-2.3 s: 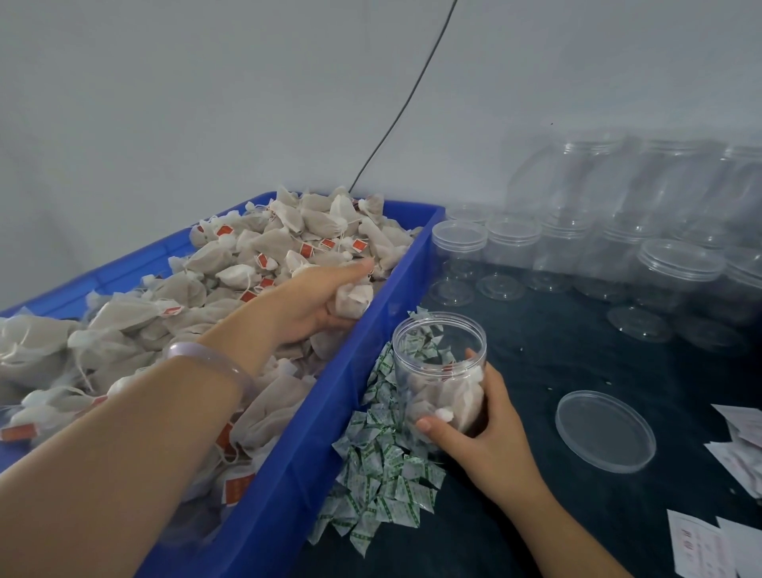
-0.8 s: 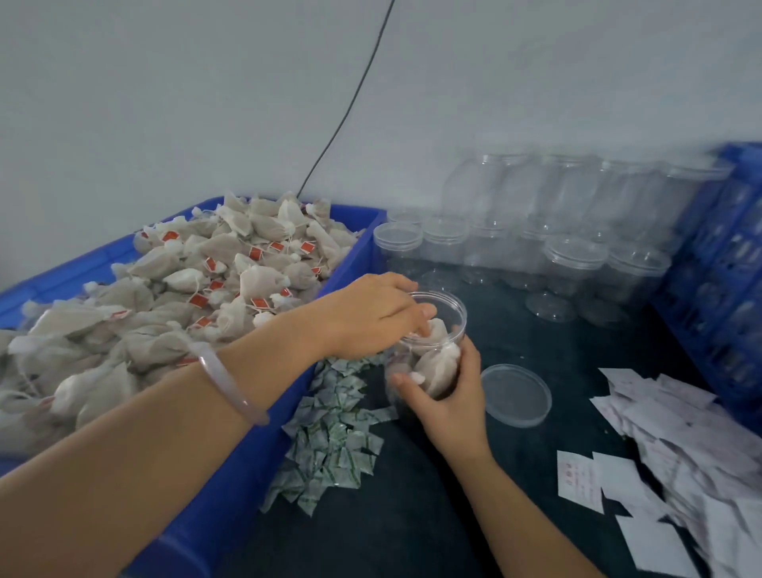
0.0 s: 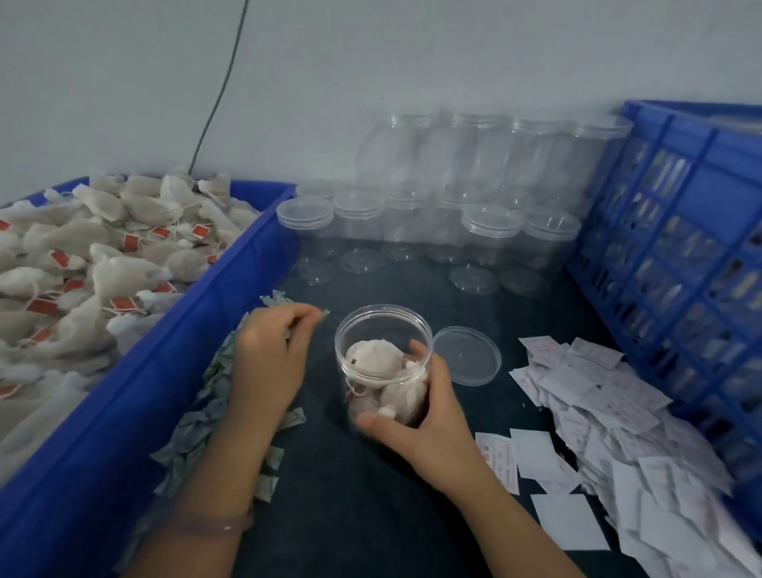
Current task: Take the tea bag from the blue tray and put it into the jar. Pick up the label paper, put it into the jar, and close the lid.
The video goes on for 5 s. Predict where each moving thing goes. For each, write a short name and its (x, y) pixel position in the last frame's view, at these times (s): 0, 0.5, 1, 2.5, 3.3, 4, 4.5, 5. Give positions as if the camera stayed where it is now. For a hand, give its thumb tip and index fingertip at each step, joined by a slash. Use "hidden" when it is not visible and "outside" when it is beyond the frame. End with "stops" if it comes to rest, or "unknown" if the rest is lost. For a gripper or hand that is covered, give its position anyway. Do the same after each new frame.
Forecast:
clear plastic jar: (383, 367) (385, 364) (382, 371) (425, 396) (392, 378) (398, 376) (390, 377) (390, 378)
clear plastic lid: (466, 355) (466, 355) (466, 355) (466, 355) (469, 353) (391, 341) (384, 343) (385, 347)
white paper label: (498, 461) (498, 461) (498, 461) (417, 382) (385, 365) (404, 361) (398, 364) (399, 366)
left hand: (317, 312)/(323, 311) (358, 325)/(374, 354) (412, 394)/(356, 298) (456, 430)/(407, 323) (423, 404)/(376, 310) (412, 400)/(393, 324) stops
right hand: (360, 424)/(397, 344) (355, 426)/(392, 345) (436, 385)/(431, 347) (459, 362)/(419, 349) (444, 382)/(483, 379) (359, 376)/(340, 317) (348, 382)/(332, 335) (350, 383)/(335, 336)

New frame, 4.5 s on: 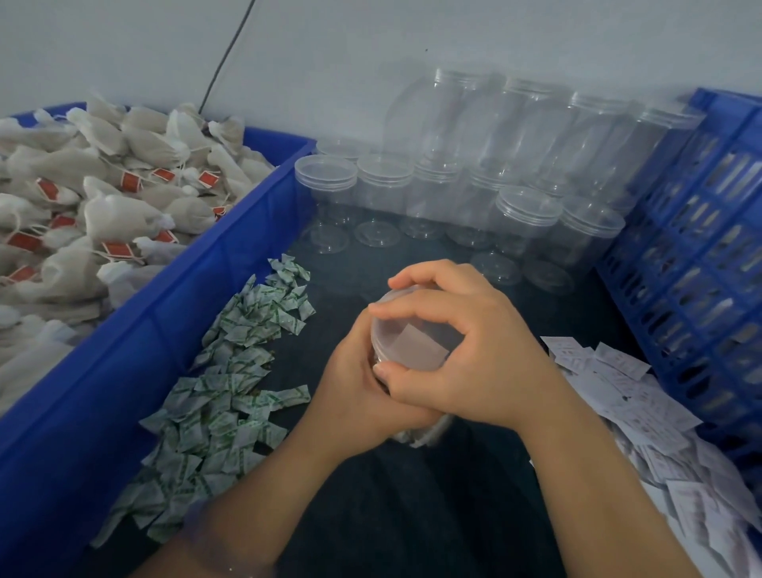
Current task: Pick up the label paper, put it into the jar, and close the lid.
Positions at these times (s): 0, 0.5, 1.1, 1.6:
left hand: (438, 391)/(423, 307) (445, 394)/(423, 309) (445, 397)/(418, 310) (454, 407)/(418, 317)
right hand: (375, 370)/(357, 314) (376, 371)/(361, 316) (377, 382)/(357, 330) (377, 385)/(356, 331)

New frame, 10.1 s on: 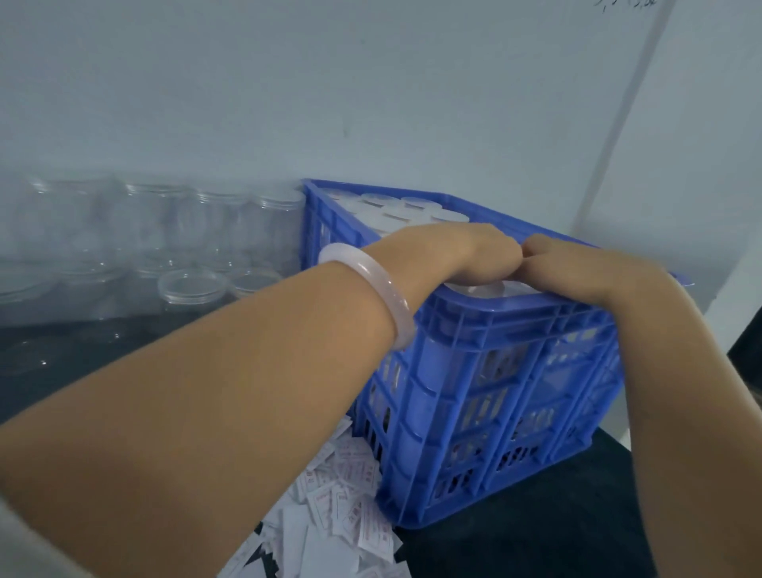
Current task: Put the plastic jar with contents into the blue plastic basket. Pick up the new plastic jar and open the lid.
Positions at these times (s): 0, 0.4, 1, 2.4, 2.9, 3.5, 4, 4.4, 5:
left hand: (491, 253)/(489, 266) (404, 255)/(419, 234) outside/(37, 304) outside (54, 505)/(14, 389) outside outside outside outside
right hand: (488, 269)/(506, 275) (505, 201)/(507, 216) outside outside outside/(10, 440) outside/(15, 441) outside outside outside

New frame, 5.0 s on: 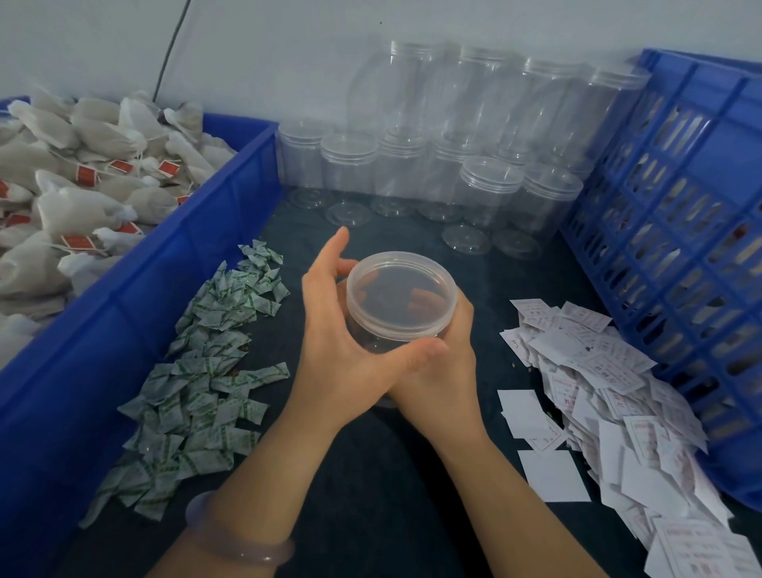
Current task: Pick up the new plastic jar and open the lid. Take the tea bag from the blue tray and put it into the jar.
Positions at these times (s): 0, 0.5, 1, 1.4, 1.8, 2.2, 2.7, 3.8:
clear plastic jar: (396, 333) (399, 334) (394, 333) (384, 337) (337, 323) (169, 269) (187, 285) (205, 289)
clear plastic lid: (401, 293) (403, 286) (329, 311) (318, 311) stops
white tea bag: hidden hidden hidden hidden hidden hidden (61, 153) (196, 319)
left hand: (435, 338)/(350, 228) (428, 323)/(375, 233) (307, 287)/(336, 311) (325, 286)/(287, 237) (94, 93)/(119, 108) (109, 213)/(113, 194) (84, 163)/(60, 152) (69, 127)/(82, 154)
right hand: (345, 352)/(419, 270) (344, 358)/(418, 273) (343, 370)/(424, 272) (348, 403)/(414, 281) (304, 411)/(373, 285) (142, 351)/(212, 233) (157, 361)/(217, 257) (166, 354)/(225, 264)

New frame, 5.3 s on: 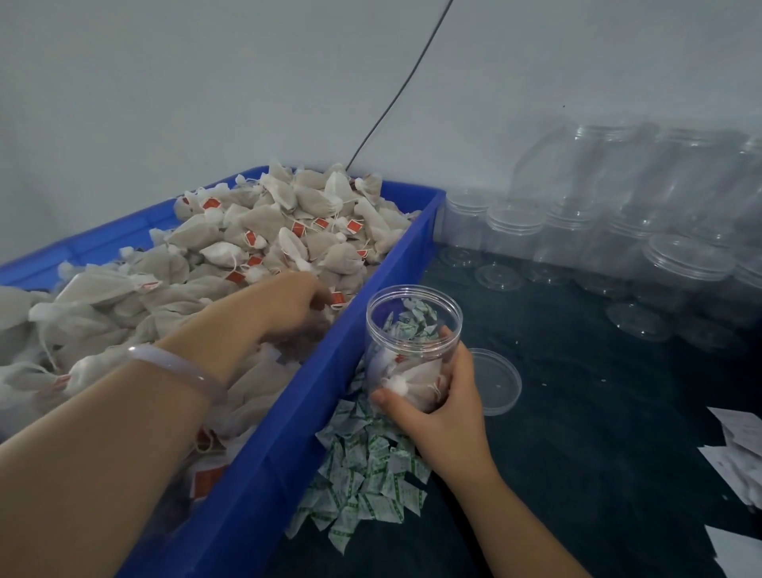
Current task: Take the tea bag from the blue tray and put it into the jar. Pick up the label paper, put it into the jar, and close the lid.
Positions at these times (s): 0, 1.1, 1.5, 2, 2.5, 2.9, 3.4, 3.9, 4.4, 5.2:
clear plastic jar: (412, 350) (412, 350) (413, 351) (413, 352) (422, 347) (532, 408) (549, 440) (606, 438) (608, 422) (605, 427)
white tea bag: hidden hidden hidden (394, 253) (412, 336) (504, 406) (526, 446) (582, 444) (586, 436) hidden
white paper label: hidden hidden hidden hidden hidden hidden hidden hidden (738, 469) (594, 380)
small green-white sachet: hidden hidden hidden hidden hidden hidden (438, 418) (511, 420) (619, 423) hidden
left hand: (329, 326)/(335, 313) (391, 228)/(398, 243) (294, 305)/(275, 302) (389, 239)/(406, 210) (430, 282)/(438, 314) (470, 325)/(479, 321) (436, 409)/(437, 395) (660, 389)/(648, 394) (603, 396)/(574, 353) (600, 390)/(588, 360)
right hand: (369, 402)/(419, 332) (370, 400)/(418, 325) (370, 402)/(427, 330) (371, 398)/(424, 326) (375, 388)/(431, 320) (499, 480)/(539, 377) (519, 513)/(559, 409) (582, 509)/(610, 407) (759, 490)/(741, 505) (596, 334)/(587, 327)

